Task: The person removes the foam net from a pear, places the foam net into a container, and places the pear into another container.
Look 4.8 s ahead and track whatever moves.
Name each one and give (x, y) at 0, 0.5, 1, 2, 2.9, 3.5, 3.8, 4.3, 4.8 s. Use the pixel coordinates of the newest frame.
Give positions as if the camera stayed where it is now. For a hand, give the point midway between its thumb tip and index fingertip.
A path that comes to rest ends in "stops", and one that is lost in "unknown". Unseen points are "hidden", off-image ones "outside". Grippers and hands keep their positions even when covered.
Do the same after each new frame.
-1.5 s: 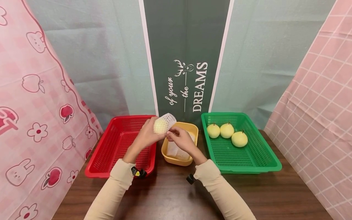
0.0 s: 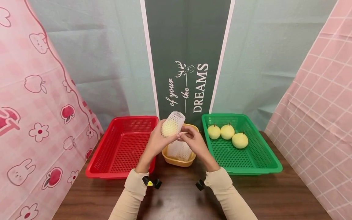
yellow pear: (169, 128) (171, 130) (174, 130) (177, 132) stops
white foam net: (173, 124) (175, 125) (176, 126) (178, 128) (179, 129) (179, 129) stops
right hand: (182, 132) (184, 133) (187, 133) (191, 132) (189, 135) (191, 134) (194, 131) (198, 124) (196, 126)

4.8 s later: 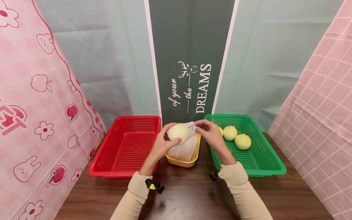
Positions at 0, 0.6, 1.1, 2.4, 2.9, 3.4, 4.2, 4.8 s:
yellow pear: (177, 133) (178, 133) (179, 133) (183, 132) (184, 131) stops
right hand: (198, 127) (195, 130) (191, 131) (192, 131) (193, 131) (194, 130) stops

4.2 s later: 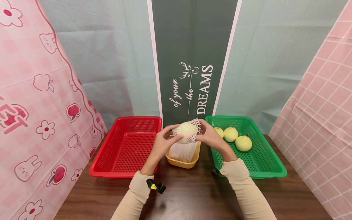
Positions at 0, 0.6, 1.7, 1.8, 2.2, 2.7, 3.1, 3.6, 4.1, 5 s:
yellow pear: (187, 132) (188, 132) (188, 130) (188, 130) (189, 130) (190, 130) (193, 129) (194, 129) (196, 128) (201, 128)
right hand: (197, 131) (196, 130) (198, 130) (198, 130) (197, 131) (197, 130) (199, 129) (200, 128) (201, 128) (206, 126)

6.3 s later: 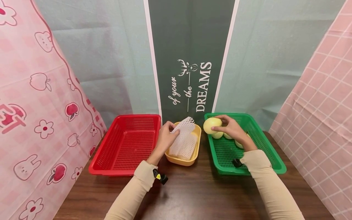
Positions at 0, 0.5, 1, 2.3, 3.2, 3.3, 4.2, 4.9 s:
yellow pear: (212, 126) (217, 127) (220, 129) (223, 138) (224, 139) (224, 140) stops
white foam net: (182, 131) (182, 131) (183, 132) (190, 136) (188, 139) stops
left hand: (180, 130) (181, 130) (182, 130) (190, 135) (192, 145) (193, 146) (196, 151) (197, 150)
right hand: (218, 123) (222, 124) (226, 126) (226, 136) (226, 137) (226, 137) (227, 141) (225, 140)

